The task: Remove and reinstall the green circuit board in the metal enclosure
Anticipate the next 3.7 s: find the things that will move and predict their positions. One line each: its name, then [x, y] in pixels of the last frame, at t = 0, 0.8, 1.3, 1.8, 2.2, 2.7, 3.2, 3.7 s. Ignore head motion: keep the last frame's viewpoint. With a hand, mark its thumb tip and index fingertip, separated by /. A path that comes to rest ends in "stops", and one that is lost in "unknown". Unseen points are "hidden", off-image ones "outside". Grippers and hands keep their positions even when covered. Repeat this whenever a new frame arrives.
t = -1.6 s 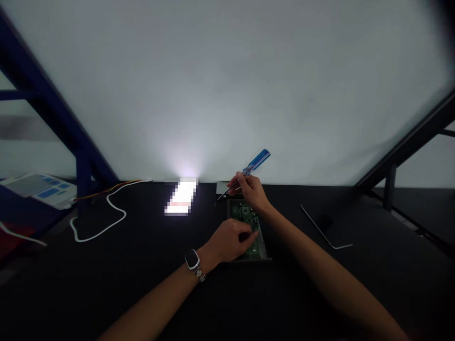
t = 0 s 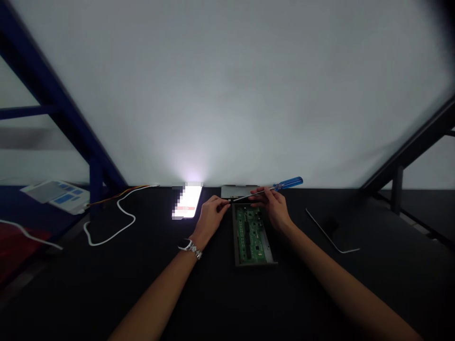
blue-handled screwdriver: [269, 190] [273, 188] [276, 186] [276, 188] [286, 190] [286, 192] [258, 169] [248, 177]
metal enclosure with green circuit board: [252, 235] [252, 235] [252, 235] [252, 235] [252, 235] [250, 236] [246, 242] [246, 243]
left hand: [229, 205]/[231, 204] [235, 209]/[237, 211] [239, 212]/[240, 211] [237, 211]/[238, 213] [240, 205]/[242, 204] [247, 203]/[250, 204] [246, 201]/[248, 199] [243, 201]/[244, 200]
right hand: [265, 186]/[259, 191] [265, 189]/[256, 194] [265, 189]/[258, 196] [269, 187]/[264, 194] [281, 185]/[275, 193] [283, 186]/[276, 194] [251, 174]/[250, 185] [241, 179]/[243, 192]

